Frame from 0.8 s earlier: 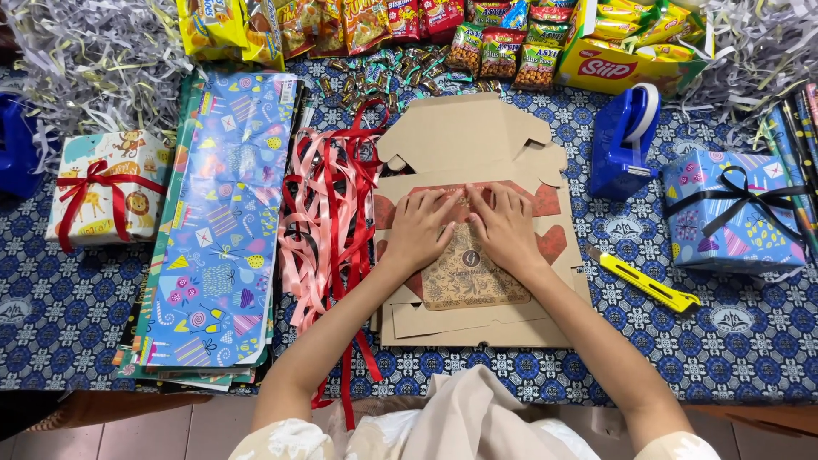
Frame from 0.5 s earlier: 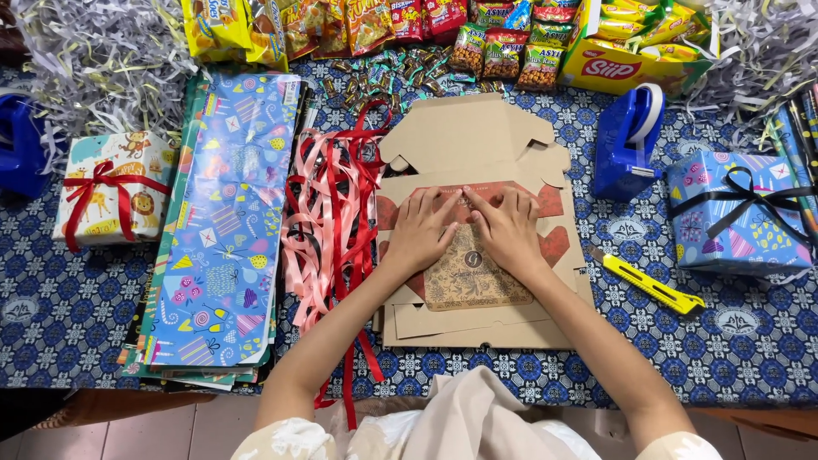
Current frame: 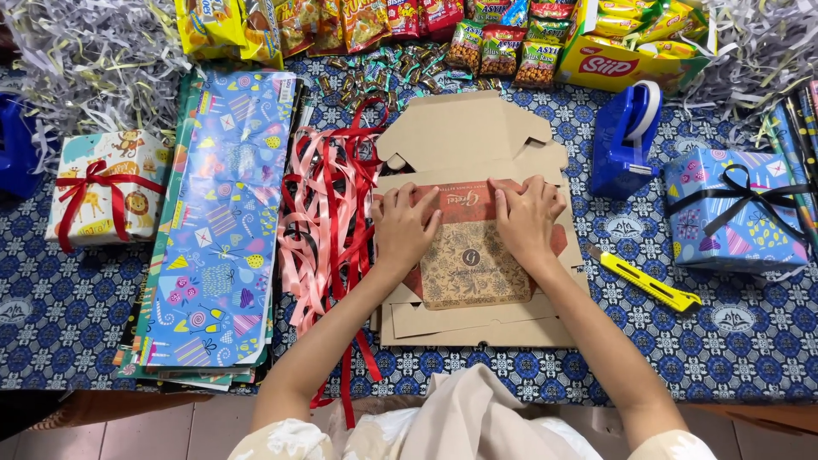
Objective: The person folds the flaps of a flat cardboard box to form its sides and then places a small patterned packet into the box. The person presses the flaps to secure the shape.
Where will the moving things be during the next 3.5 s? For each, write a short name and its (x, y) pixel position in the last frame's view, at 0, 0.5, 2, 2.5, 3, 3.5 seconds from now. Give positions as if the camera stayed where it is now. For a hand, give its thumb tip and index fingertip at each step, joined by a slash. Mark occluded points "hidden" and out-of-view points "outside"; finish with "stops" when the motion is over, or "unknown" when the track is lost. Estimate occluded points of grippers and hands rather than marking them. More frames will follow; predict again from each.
left hand: (437, 212)/(435, 194) (436, 213)/(415, 188) (429, 210)/(423, 189) (458, 233)/(449, 188) (439, 212)/(442, 187) (441, 210)/(434, 189)
right hand: (499, 195)/(496, 189) (496, 201)/(503, 184) (514, 191)/(515, 187) (474, 212)/(470, 193) (465, 212)/(459, 192) (503, 191)/(506, 177)

